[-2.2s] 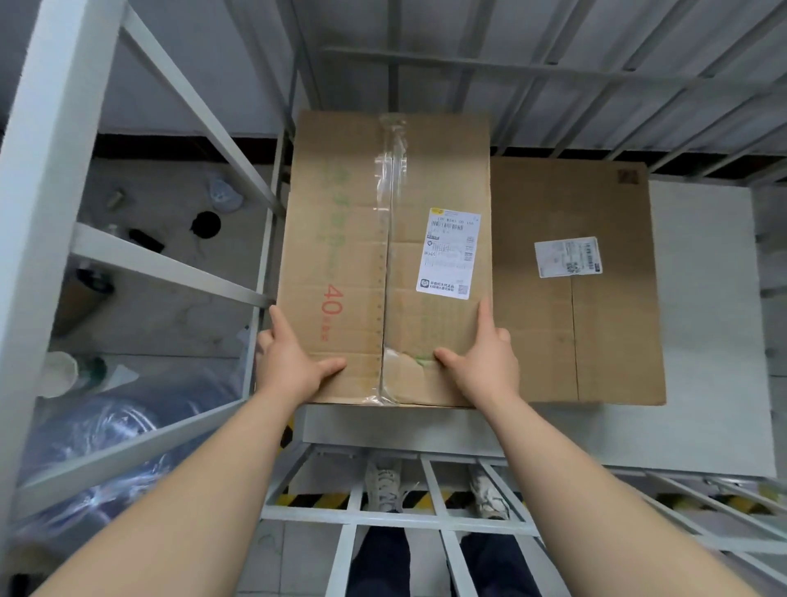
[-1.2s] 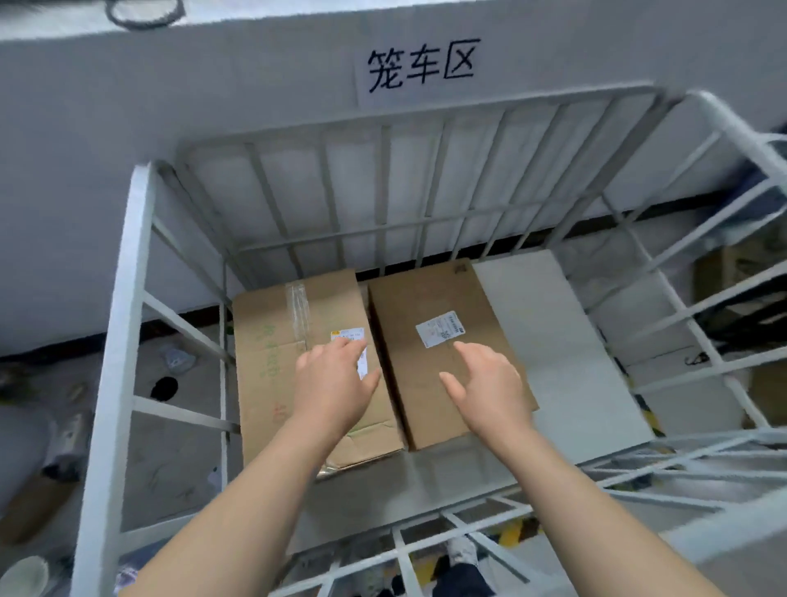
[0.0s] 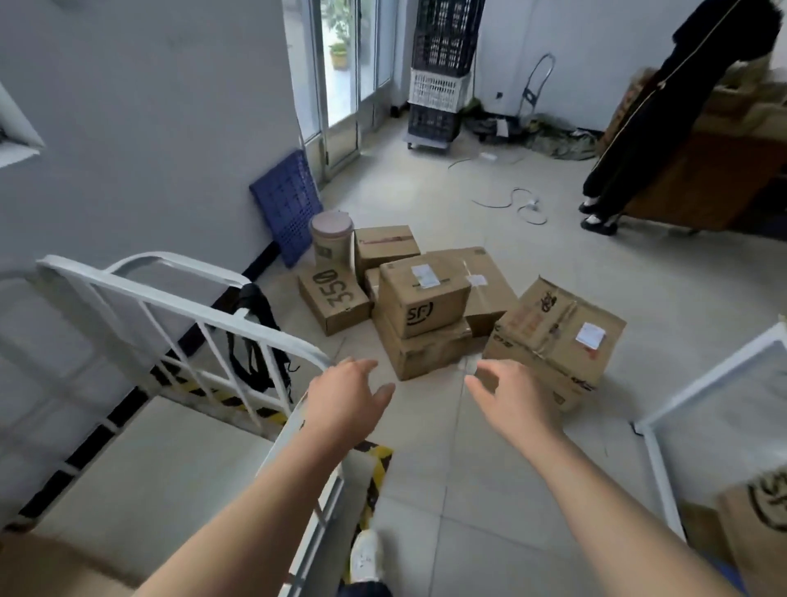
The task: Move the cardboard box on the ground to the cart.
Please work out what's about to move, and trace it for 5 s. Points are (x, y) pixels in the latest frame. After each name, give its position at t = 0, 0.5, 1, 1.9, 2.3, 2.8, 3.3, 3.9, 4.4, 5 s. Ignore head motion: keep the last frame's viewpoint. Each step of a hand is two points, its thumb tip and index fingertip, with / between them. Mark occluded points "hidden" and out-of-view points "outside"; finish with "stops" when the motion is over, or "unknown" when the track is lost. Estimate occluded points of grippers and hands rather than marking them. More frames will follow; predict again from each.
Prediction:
large plain cardboard box with red-stamped label: (482, 283) (482, 283) (482, 283) (482, 283) (482, 283) (482, 283) (473, 279) (474, 278) (490, 236) (492, 159)
left hand: (394, 377)/(376, 352) (454, 268)/(438, 260) (481, 238)/(469, 238) (525, 266)/(518, 268) (509, 251)/(496, 249) (483, 260)/(469, 257) (469, 288)/(449, 281) (471, 290)/(447, 277) (483, 244)/(461, 235) (484, 179)/(453, 167)
right hand: (467, 374)/(475, 361) (512, 279)/(520, 278) (530, 240)/(534, 242) (568, 283)/(574, 288) (548, 255)/(552, 256) (511, 258)/(517, 257) (494, 291)/(505, 284) (493, 289)/(506, 278) (509, 244)/(523, 237) (519, 168)/(530, 154)

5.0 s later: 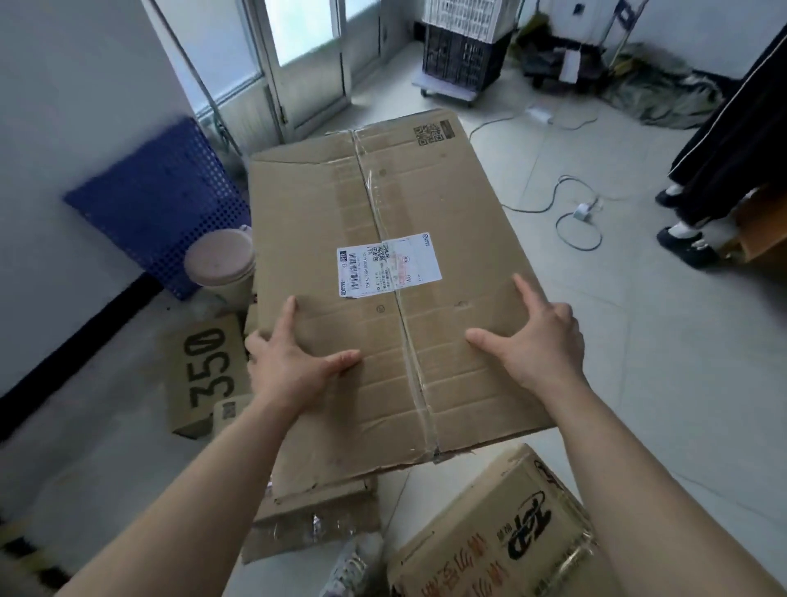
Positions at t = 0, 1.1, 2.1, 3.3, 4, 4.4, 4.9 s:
large plain cardboard box with red-stamped label: (396, 286) hidden hidden hidden outside outside hidden

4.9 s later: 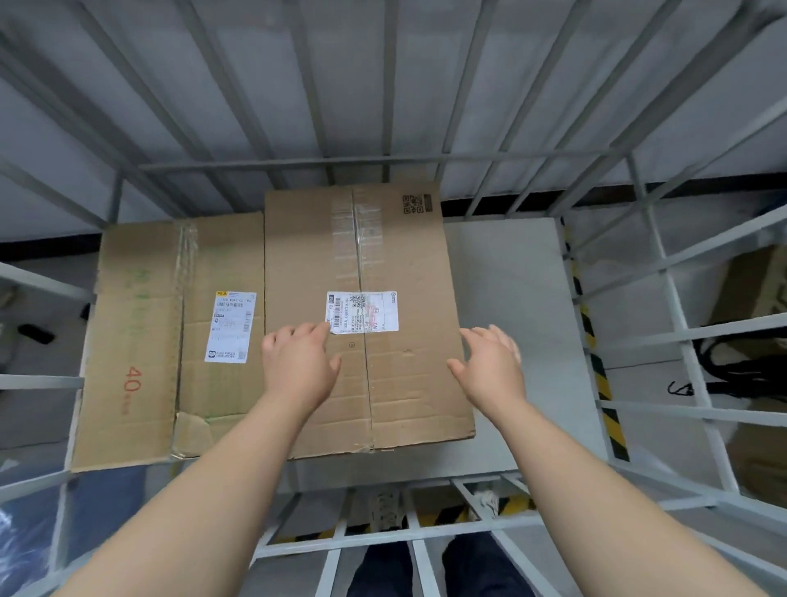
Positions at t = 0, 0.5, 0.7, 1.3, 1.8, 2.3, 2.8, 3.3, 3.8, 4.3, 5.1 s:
small SF cardboard box: outside outside outside outside outside outside outside outside outside (737, 376) (753, 394)
left hand: (340, 347)/(327, 318) (626, 349)/(590, 325) outside outside outside outside outside outside outside (738, 403)/(709, 362) outside
right hand: (450, 354)/(464, 325) outside outside outside outside outside outside outside outside (781, 414)/outside outside

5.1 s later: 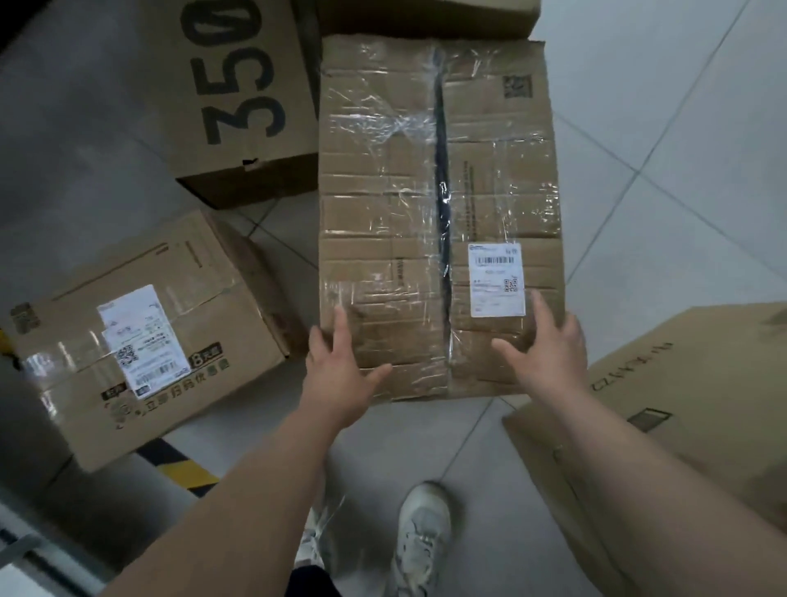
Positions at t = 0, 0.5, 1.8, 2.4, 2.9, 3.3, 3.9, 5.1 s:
worn, heavily taped cardboard box: (440, 222) (442, 217) hidden hidden hidden hidden hidden outside
left hand: (389, 362)/(336, 301) (400, 353)/(312, 279) unknown
right hand: (494, 337)/(538, 288) (501, 346)/(563, 288) unknown

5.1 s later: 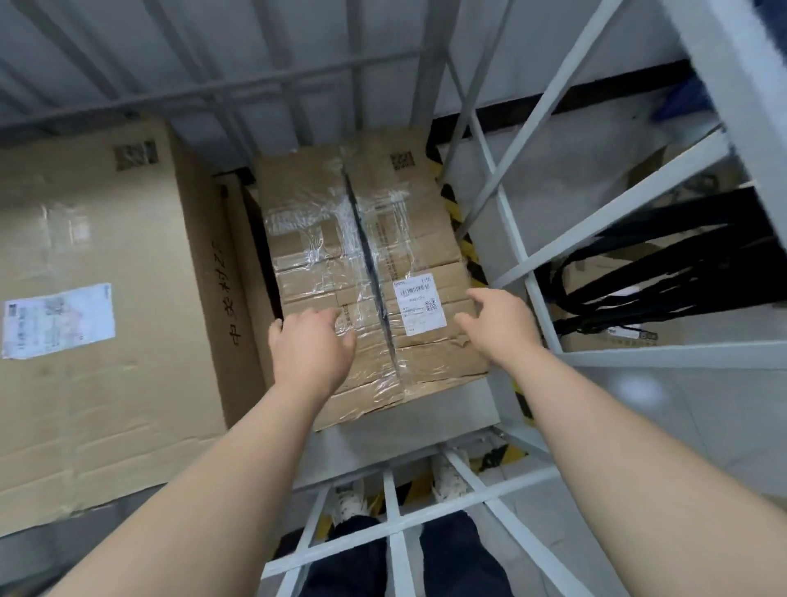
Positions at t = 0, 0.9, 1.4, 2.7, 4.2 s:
cardboard box with TOP logo and red text: hidden outside outside outside (706, 349)

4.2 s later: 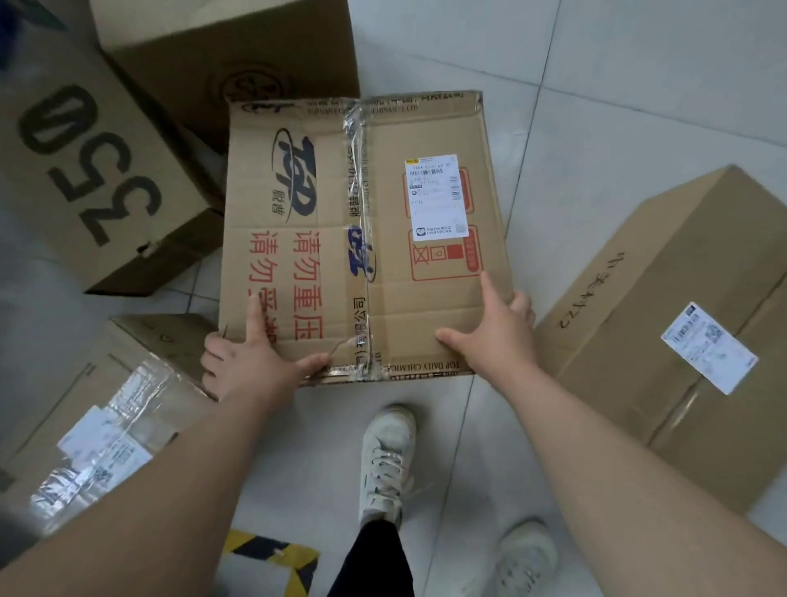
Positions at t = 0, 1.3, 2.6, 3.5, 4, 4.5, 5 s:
cardboard box with TOP logo and red text: (359, 240) (305, 224) (305, 224) (305, 224) (305, 224) (305, 224) hidden
large plain cardboard box with white label: (689, 345) (770, 391) hidden hidden hidden hidden hidden
left hand: (330, 352)/(248, 294) (599, 437)/(600, 366) unknown
right hand: (435, 327)/(487, 267) (677, 490)/(737, 471) unknown

